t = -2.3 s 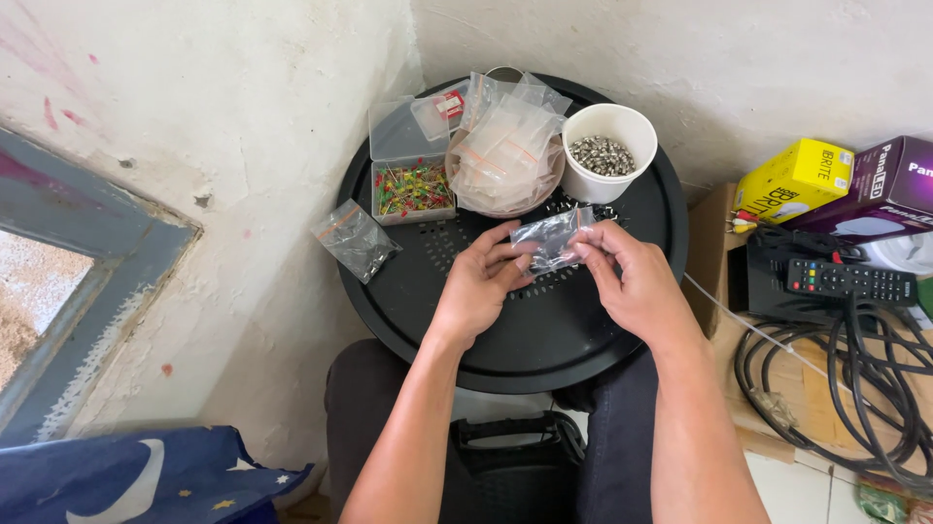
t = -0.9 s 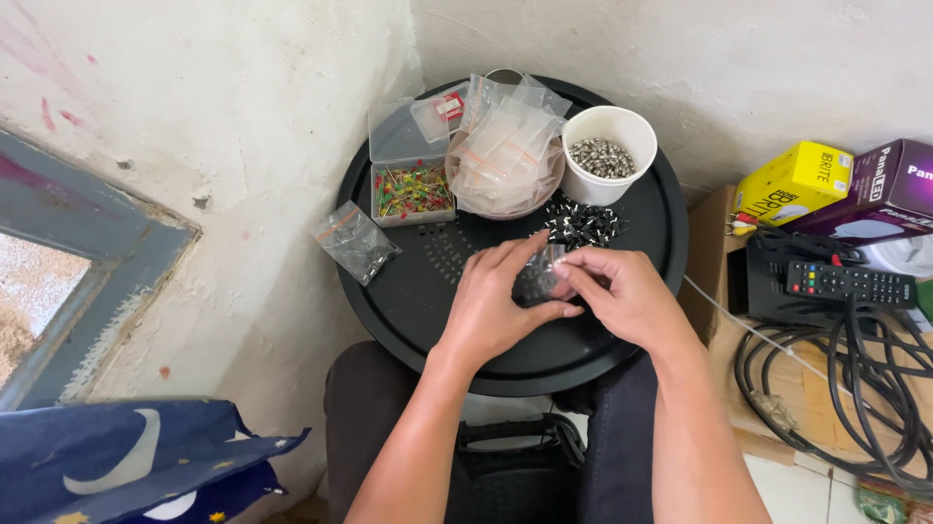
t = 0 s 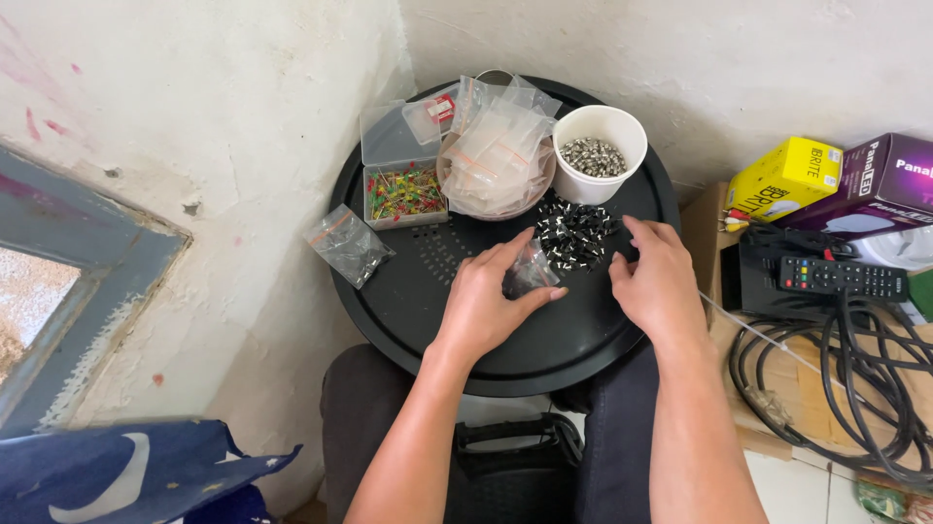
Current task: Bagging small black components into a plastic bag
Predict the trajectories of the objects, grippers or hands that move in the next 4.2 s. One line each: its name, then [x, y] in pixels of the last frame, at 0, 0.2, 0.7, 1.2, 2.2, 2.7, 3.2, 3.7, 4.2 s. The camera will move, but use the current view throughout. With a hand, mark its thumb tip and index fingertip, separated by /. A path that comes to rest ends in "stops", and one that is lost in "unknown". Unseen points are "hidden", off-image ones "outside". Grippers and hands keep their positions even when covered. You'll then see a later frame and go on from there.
small clear zip bag of black components: [529, 269] [529, 269] [529, 269] [529, 266] [532, 262] [543, 253] [532, 266] [529, 274] [517, 259]
left hand: [558, 294]/[530, 227] [559, 294]/[529, 227] [559, 293]/[530, 227] [560, 294]/[535, 230] [555, 299]/[533, 226] [512, 257]/[523, 240] [555, 295]/[526, 227] [561, 301]/[547, 238] [546, 281]/[520, 227]
right hand: [622, 256]/[627, 221] [612, 259]/[616, 232] [609, 249]/[605, 242] [596, 238]/[585, 233] [558, 267]/[548, 263] [569, 242]/[567, 239] [562, 245]/[558, 257] [552, 260]/[540, 264] [580, 262]/[587, 239]

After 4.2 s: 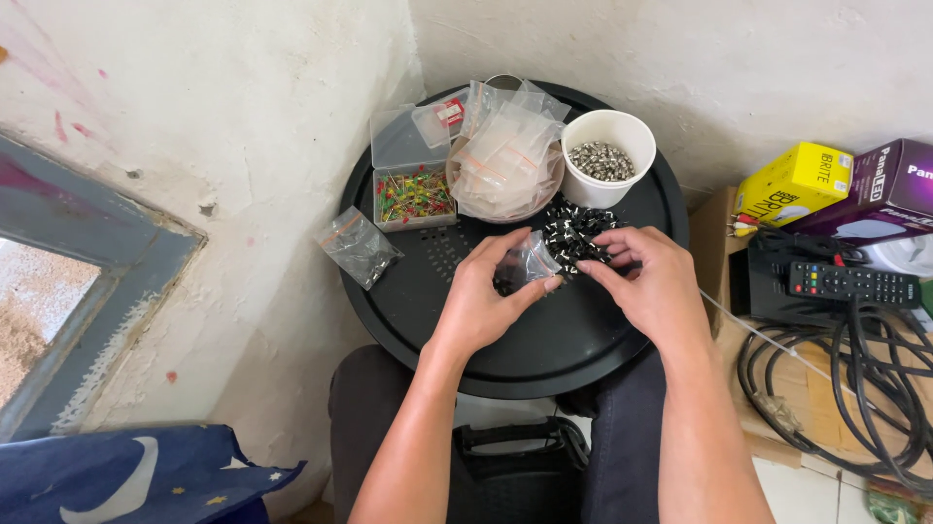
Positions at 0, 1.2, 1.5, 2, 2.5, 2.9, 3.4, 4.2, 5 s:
small clear zip bag of black components: [526, 262] [530, 263] [531, 265] [540, 268] [536, 269] [547, 266] [549, 257] [544, 267] [536, 263]
left hand: [555, 284]/[529, 230] [557, 285]/[531, 233] [558, 288]/[531, 234] [561, 293]/[541, 232] [556, 293]/[546, 239] [539, 272]/[530, 232] [514, 262]/[525, 245] [566, 298]/[548, 233] [560, 287]/[538, 231]
right hand: [589, 265]/[595, 242] [593, 252]/[593, 249] [587, 247]/[590, 246] [578, 250]/[573, 248] [562, 270]/[554, 262] [573, 261]/[575, 250] [567, 253]/[576, 249] [559, 259]/[558, 261] [619, 261]/[624, 226]

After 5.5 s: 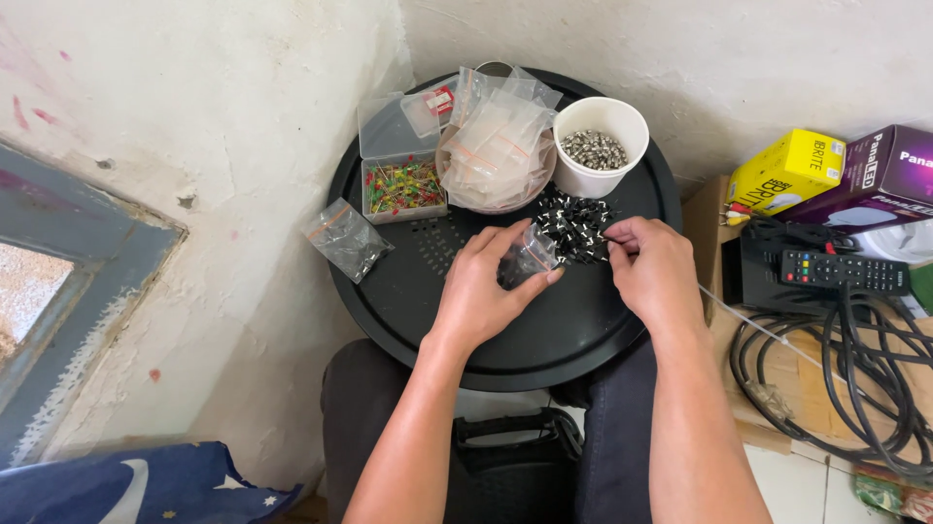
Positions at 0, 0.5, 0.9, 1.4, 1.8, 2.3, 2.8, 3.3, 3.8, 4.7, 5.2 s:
left hand: [553, 280]/[530, 222] [554, 279]/[529, 223] [553, 280]/[530, 220] [556, 285]/[535, 223] [559, 287]/[543, 227] [561, 294]/[539, 220] [504, 250]/[516, 222] [556, 291]/[540, 213] [541, 257]/[526, 216] [544, 260]/[522, 218] [548, 263]/[526, 216]
right hand: [613, 246]/[608, 234] [595, 260]/[594, 249] [596, 245]/[594, 239] [587, 241]/[588, 234] [559, 253]/[557, 242] [553, 267]/[545, 260] [568, 248]/[558, 244] [553, 248]/[543, 247] [584, 233]/[572, 222] [570, 264]/[566, 247] [574, 249]/[571, 240]

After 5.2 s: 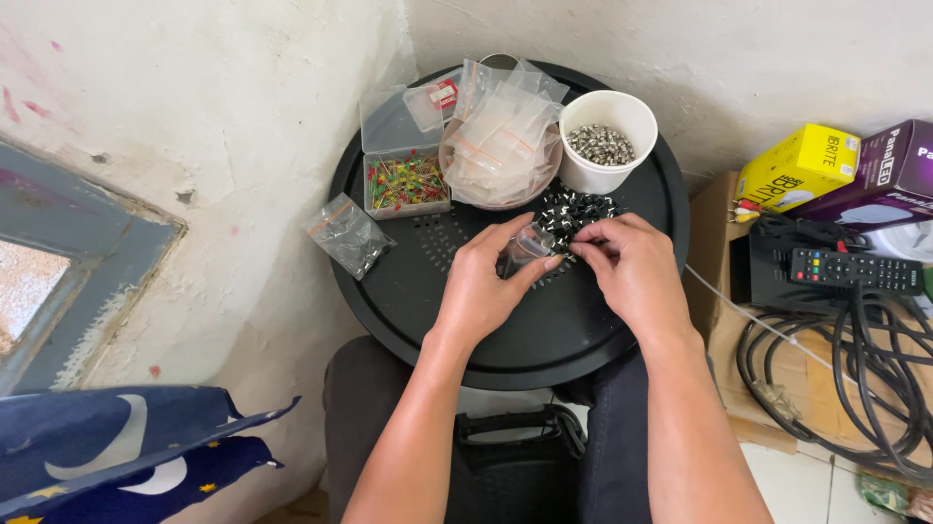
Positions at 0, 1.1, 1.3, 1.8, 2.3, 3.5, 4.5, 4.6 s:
small clear zip bag of black components: [523, 250] [548, 247] [552, 244] [550, 236] [541, 252] [530, 248] stops
left hand: [553, 261]/[531, 213] [545, 266]/[529, 216] [517, 247]/[527, 226] [515, 241]/[522, 218] [566, 277]/[546, 214] [558, 271]/[530, 216] [558, 279]/[541, 221] [557, 281]/[545, 224]
right hand: [580, 247]/[577, 238] [581, 242]/[571, 238] [587, 236]/[575, 230] [583, 228]/[576, 226] [562, 249]/[550, 251] [602, 247]/[596, 234] [564, 255]/[545, 249] [559, 259]/[540, 257]

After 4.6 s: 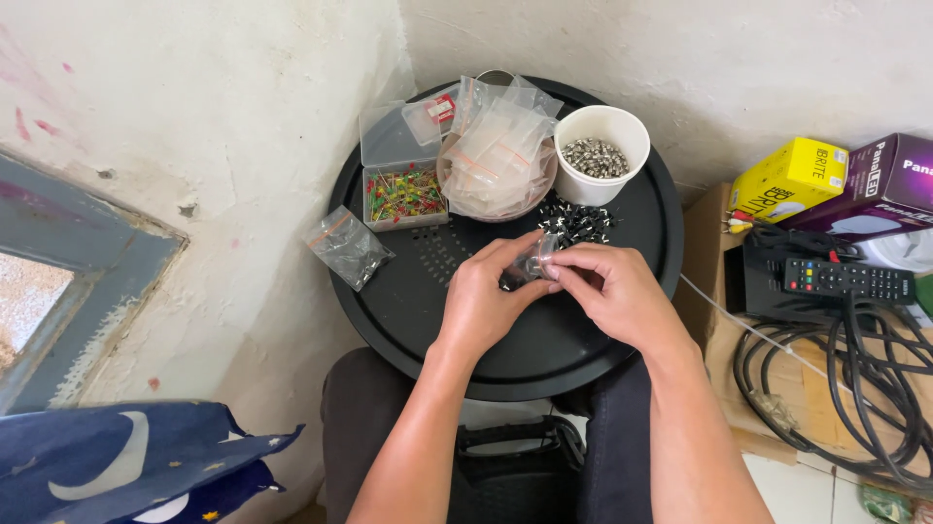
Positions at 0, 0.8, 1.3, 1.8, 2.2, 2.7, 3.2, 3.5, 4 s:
left hand: [554, 290]/[541, 234] [501, 255]/[515, 233] [552, 286]/[524, 224] [556, 285]/[531, 219] [556, 278]/[521, 221] [559, 279]/[524, 222] [561, 284]/[530, 224] [561, 289]/[541, 228] [561, 289]/[539, 222]
right hand: [555, 268]/[537, 266] [573, 249]/[562, 248] [566, 249]/[560, 249] [565, 242]/[550, 239] [608, 248]/[609, 233] [597, 262]/[592, 249] [593, 239]/[581, 232] [561, 256]/[549, 254] [560, 259]/[546, 258]

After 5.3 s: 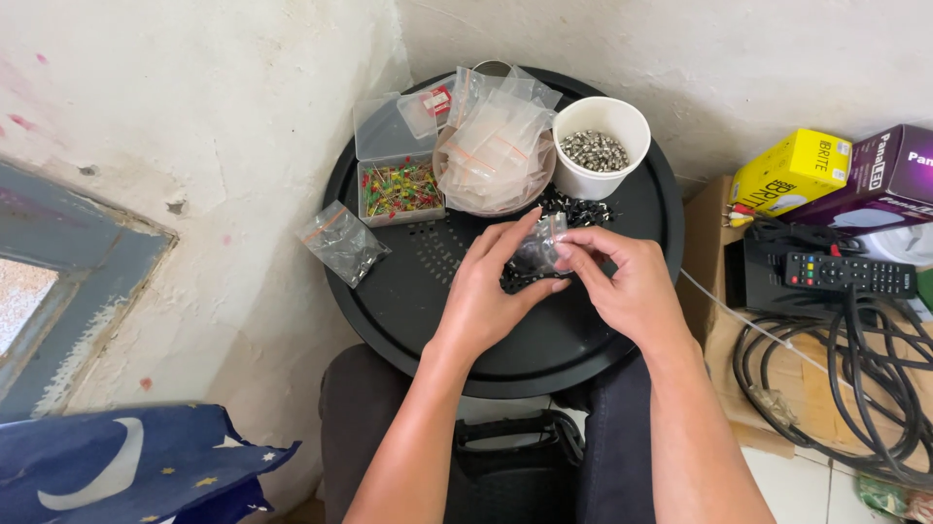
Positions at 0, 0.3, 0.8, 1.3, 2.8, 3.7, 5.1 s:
left hand: [560, 286]/[537, 209] [558, 285]/[542, 217] [564, 278]/[531, 213] [563, 278]/[528, 214] [562, 280]/[533, 220] [549, 284]/[544, 228] [538, 259]/[542, 251]
right hand: [561, 246]/[552, 243] [558, 257]/[544, 248] [595, 240]/[597, 224] [588, 254]/[581, 243] [581, 252]/[583, 243] [555, 252]/[536, 268] [566, 251]/[559, 228]

